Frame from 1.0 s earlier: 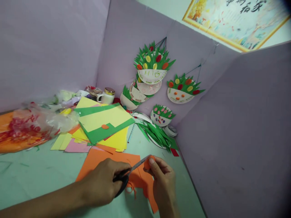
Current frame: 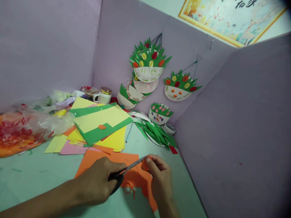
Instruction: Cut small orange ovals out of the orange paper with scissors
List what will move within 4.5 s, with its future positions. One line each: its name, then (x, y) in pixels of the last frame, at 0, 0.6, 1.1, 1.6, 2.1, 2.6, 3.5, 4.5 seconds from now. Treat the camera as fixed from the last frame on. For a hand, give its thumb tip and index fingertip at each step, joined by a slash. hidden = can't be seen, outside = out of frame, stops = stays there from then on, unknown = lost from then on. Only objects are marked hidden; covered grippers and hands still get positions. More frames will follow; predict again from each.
black-handled scissors: (123, 171) (122, 171) (121, 171) (120, 172) (120, 171) (119, 171) (118, 171) (119, 166)
orange paper oval: (145, 164) (144, 164) (146, 165) (145, 165) (146, 165) (145, 166) (150, 162) (149, 160)
left hand: (115, 181)/(119, 185) (113, 181)/(121, 187) (112, 180)/(122, 183) (110, 180)/(112, 181) (112, 180)/(113, 182) (109, 181)/(110, 182) (106, 179)/(111, 180) (112, 176)/(117, 178)

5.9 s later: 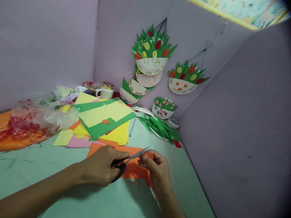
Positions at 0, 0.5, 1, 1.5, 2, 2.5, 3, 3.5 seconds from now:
left hand: (119, 168)/(120, 171) (117, 169)/(117, 170) (115, 169)/(116, 171) (113, 169)/(115, 171) (112, 167)/(114, 169) (113, 165)/(117, 170) (113, 166)/(118, 170) (113, 167)/(115, 169)

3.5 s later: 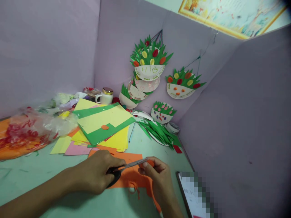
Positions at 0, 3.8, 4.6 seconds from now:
black-handled scissors: (121, 169) (117, 146) (116, 144)
orange paper oval: (148, 163) (180, 149) (151, 194)
orange paper oval: hidden (151, 190) (153, 199)
left hand: (111, 176)/(113, 178) (124, 151)/(121, 142) (123, 152)/(120, 142)
right hand: (142, 162)/(141, 163) (180, 153)/(178, 154) (157, 199)/(155, 194)

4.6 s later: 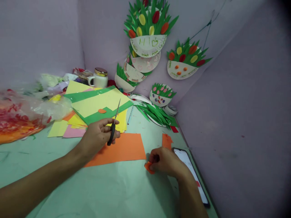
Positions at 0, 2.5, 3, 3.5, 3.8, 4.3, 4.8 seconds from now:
black-handled scissors: (114, 125) hidden hidden hidden (107, 120) (108, 121) (123, 140)
orange paper oval: (149, 166) hidden (145, 126) (145, 126) (145, 126) (145, 126) hidden
orange paper oval: (151, 170) hidden (144, 132) (144, 132) (144, 132) hidden hidden
orange paper strip: (167, 142) (137, 136) (134, 125) (127, 153) (127, 133) (128, 132) (148, 126)
right hand: (154, 169)/(152, 166) (146, 123)/(148, 125) (130, 128)/(130, 129) (127, 153)/(126, 153) (129, 139)/(131, 141) (132, 130)/(131, 133) (149, 126)/(148, 129)

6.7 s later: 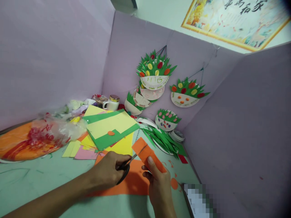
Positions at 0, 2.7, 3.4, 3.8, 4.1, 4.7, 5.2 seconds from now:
black-handled scissors: (129, 162) (129, 160) (135, 176) (135, 177) stops
small orange paper piece: hidden (141, 173) (156, 168) stops
left hand: (129, 170)/(127, 175) (134, 171)/(132, 158) (132, 184)/(135, 183) (129, 185)/(135, 185) (130, 185)/(135, 185) (128, 184)/(132, 187) (129, 184)/(136, 185)
right hand: (149, 156)/(146, 159) (140, 170)/(140, 171) (151, 165)/(150, 166) stops

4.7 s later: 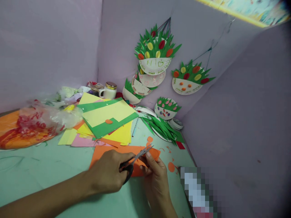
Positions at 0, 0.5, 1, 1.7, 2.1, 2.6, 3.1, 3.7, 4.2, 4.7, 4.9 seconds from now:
left hand: (126, 169)/(130, 171) (126, 169)/(133, 170) (124, 168)/(127, 172) (123, 167)/(123, 172) (123, 170)/(125, 174) (124, 169)/(128, 173) (124, 170)/(128, 173) (123, 170)/(128, 173) (122, 170)/(125, 172) stops
right hand: (147, 152)/(146, 152) (147, 152)/(146, 152) (147, 152)/(145, 152) (151, 151)/(149, 154) (151, 151)/(150, 155) (152, 151)/(151, 154) (151, 151)/(149, 154) (150, 152)/(148, 156) (150, 153)/(150, 159) (151, 152)/(150, 156) (152, 152)/(151, 156)

